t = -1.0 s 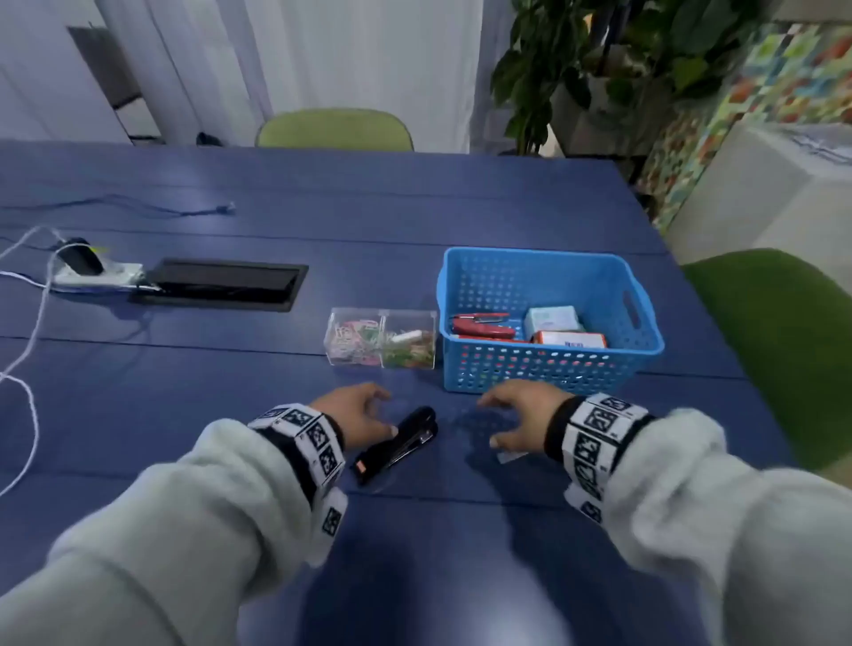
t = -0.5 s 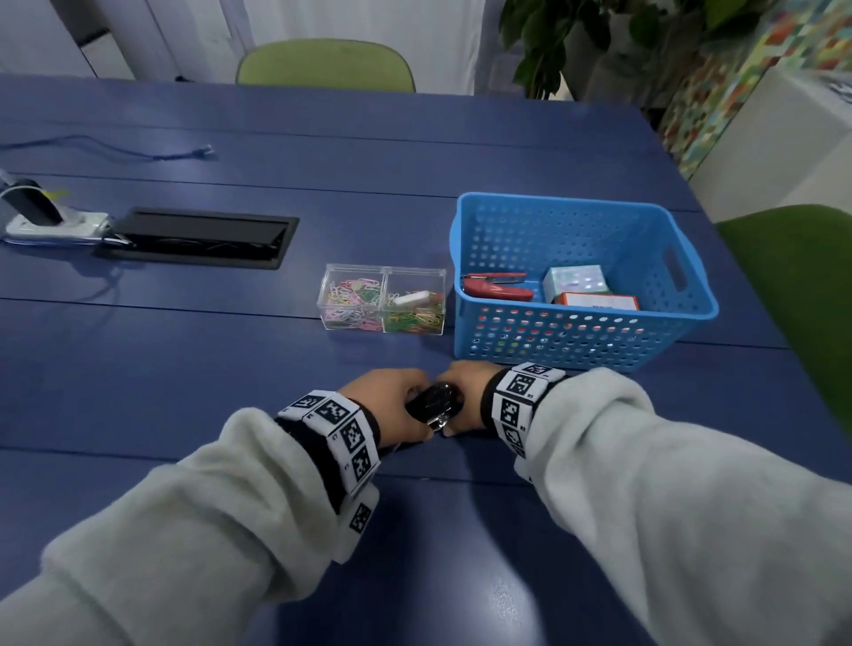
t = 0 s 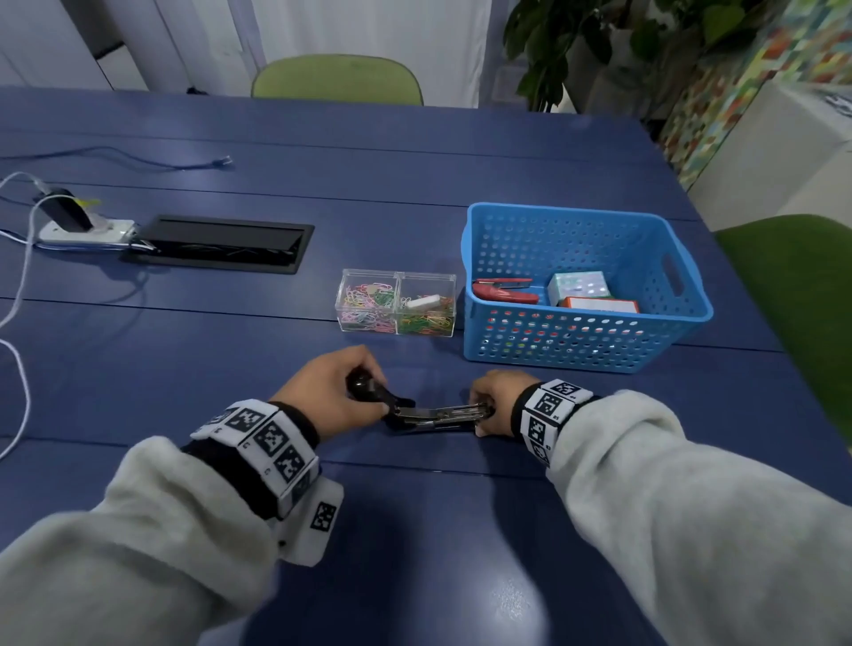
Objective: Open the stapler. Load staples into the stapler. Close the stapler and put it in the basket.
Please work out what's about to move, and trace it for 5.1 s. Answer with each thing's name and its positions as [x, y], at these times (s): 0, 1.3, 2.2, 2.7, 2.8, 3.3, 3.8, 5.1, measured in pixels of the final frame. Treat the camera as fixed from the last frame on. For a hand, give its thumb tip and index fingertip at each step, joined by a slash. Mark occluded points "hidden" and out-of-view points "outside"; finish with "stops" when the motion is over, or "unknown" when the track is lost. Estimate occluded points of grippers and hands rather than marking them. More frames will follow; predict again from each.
black stapler: [423, 414] [451, 422] [436, 420] [434, 419] [430, 419] [419, 413] [458, 401] [468, 401]
silver strip of staples: hidden [530, 425] [465, 413] [453, 413] hidden hidden hidden hidden
left hand: [384, 410]/[381, 387] [415, 427]/[445, 402] [415, 431]/[444, 401] [412, 435]/[432, 397] [399, 442]/[413, 400] [360, 418]/[364, 389] [453, 409]/[454, 376] [447, 421]/[450, 390]
right hand: [473, 434]/[473, 408] [540, 431]/[544, 425] [470, 415]/[463, 410] [465, 419]/[462, 413] [469, 421]/[468, 413] [489, 415]/[504, 409] [484, 401]/[487, 382] [497, 396]/[489, 390]

